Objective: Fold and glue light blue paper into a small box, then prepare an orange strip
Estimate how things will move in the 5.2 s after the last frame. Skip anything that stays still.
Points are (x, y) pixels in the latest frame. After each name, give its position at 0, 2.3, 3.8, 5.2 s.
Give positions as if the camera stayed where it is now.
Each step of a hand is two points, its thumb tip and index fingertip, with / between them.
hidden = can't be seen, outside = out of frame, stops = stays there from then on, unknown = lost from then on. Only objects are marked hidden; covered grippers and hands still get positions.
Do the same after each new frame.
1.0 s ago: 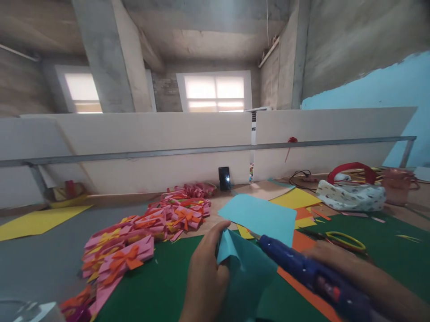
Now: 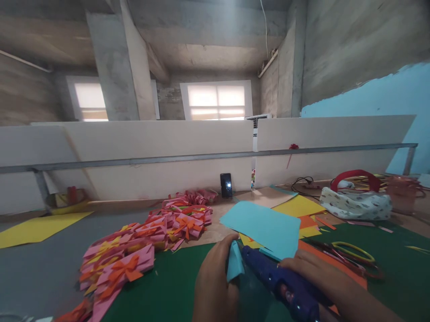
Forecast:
folded light blue paper box: (243, 279) (261, 284) (254, 298) (251, 299)
dark blue hot glue gun: (282, 283) (361, 255) (393, 275) (393, 275)
left hand: (226, 279)/(236, 235) (233, 259)/(234, 235) (226, 261)/(237, 262) (234, 269)/(244, 283)
right hand: (297, 302)/(276, 273) (366, 261)/(351, 243) (257, 277)/(257, 294) (254, 298)/(247, 295)

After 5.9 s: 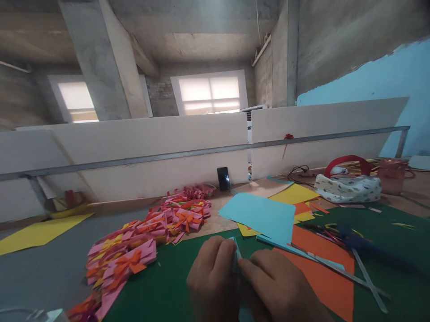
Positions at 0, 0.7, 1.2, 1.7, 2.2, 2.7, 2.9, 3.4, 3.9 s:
folded light blue paper box: (238, 273) (258, 291) (257, 290) (262, 290) (259, 292) (258, 297) (263, 297) (261, 275) (284, 271)
left hand: (222, 257)/(235, 256) (238, 253)/(242, 253) (246, 259)/(253, 256) (248, 262)/(253, 269) (250, 259)/(258, 252) (249, 259)/(252, 258) (231, 256)/(238, 239) (234, 261)/(235, 227) (266, 259)/(254, 233)
right hand: (248, 277)/(240, 277) (256, 271)/(252, 277) (254, 248)/(249, 255) (256, 253)/(253, 258) (251, 249)/(254, 256) (248, 262)/(239, 262) (248, 255)/(239, 254) (260, 252)/(249, 238) (317, 235)/(302, 216)

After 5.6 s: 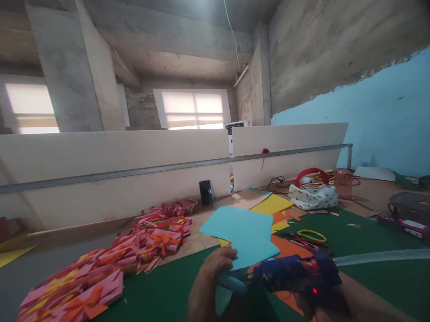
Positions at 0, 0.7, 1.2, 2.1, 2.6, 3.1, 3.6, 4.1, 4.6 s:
folded light blue paper box: (234, 291) (226, 289) (245, 271) (230, 280) (234, 285) (238, 286) (244, 286) (248, 284) (251, 281)
dark blue hot glue gun: (297, 274) (334, 257) (351, 249) stops
left hand: (239, 263)/(233, 259) (238, 277)/(220, 259) (241, 278)/(223, 256) (235, 287)/(227, 255) unknown

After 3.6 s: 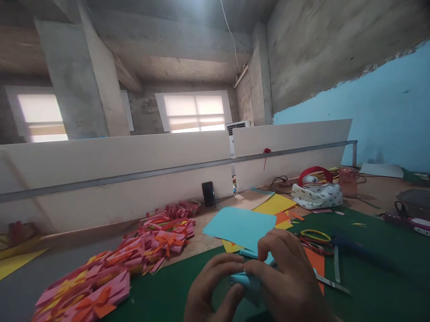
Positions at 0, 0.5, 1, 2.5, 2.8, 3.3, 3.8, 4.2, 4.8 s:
folded light blue paper box: (246, 286) (249, 284) (252, 281) (240, 270) (223, 245) (232, 266) (229, 272) (230, 266) (221, 241)
left hand: (242, 286)/(247, 270) (244, 289)/(248, 281) (248, 293)/(254, 293) (228, 282)/(218, 250) (205, 269)/(199, 250) (217, 254)/(218, 243) (227, 275)/(224, 271) (222, 295)/(234, 283) (233, 266)/(233, 266)
right hand: (259, 258)/(256, 271) (263, 263)/(263, 283) (266, 264)/(269, 292) (243, 240)/(238, 241) (242, 244)/(238, 239) (240, 272)/(239, 268) (238, 280)/(227, 272) (240, 275)/(233, 275) (233, 258)/(235, 261)

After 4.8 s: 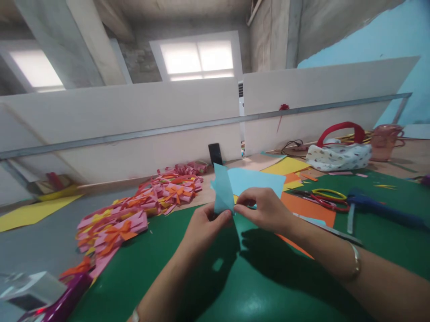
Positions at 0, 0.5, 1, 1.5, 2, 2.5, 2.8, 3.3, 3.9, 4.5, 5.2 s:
folded light blue paper box: (224, 191) (220, 198) (223, 192) (233, 205) (237, 199) (243, 210) (249, 216) (248, 215) (240, 207) (248, 211) (248, 216)
left hand: (236, 212)/(236, 212) (238, 217)/(237, 217) (231, 218)/(232, 222) (225, 226)/(232, 213) (228, 208)/(225, 207) (232, 212)/(229, 213) (234, 212)/(233, 211) (235, 215)/(233, 210) (230, 213)/(230, 210) (229, 206)/(236, 194) (229, 211)/(235, 203)
right hand: (236, 206)/(238, 209) (237, 214)/(230, 210) (237, 208)/(222, 188) (238, 225)/(241, 221) (235, 212)/(236, 215) (239, 209)/(237, 212) (237, 213)/(239, 218) (239, 208)/(233, 205) (235, 208)/(225, 205) (238, 204)/(233, 195) (236, 200)/(233, 198)

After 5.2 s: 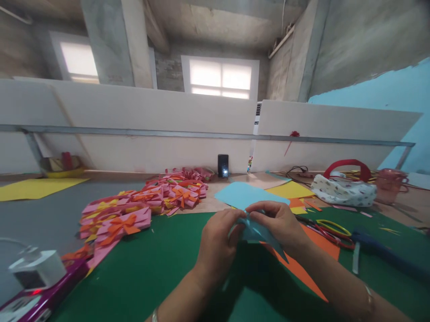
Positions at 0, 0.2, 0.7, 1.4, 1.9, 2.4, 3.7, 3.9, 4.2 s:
left hand: (240, 225)/(247, 218) (238, 221)/(244, 221) (237, 220)/(242, 221) (240, 221)/(243, 224) (241, 223)/(250, 226) (244, 225)/(250, 229) (238, 224)/(243, 229) (241, 226)/(246, 229) (239, 226)/(244, 232)
right hand: (249, 215)/(246, 212) (251, 220)/(244, 211) (250, 220)/(246, 215) (249, 222)/(246, 216) (249, 221)/(245, 213) (249, 226)/(243, 215) (253, 224)/(255, 219) (254, 222)/(256, 222) (255, 229)/(254, 229)

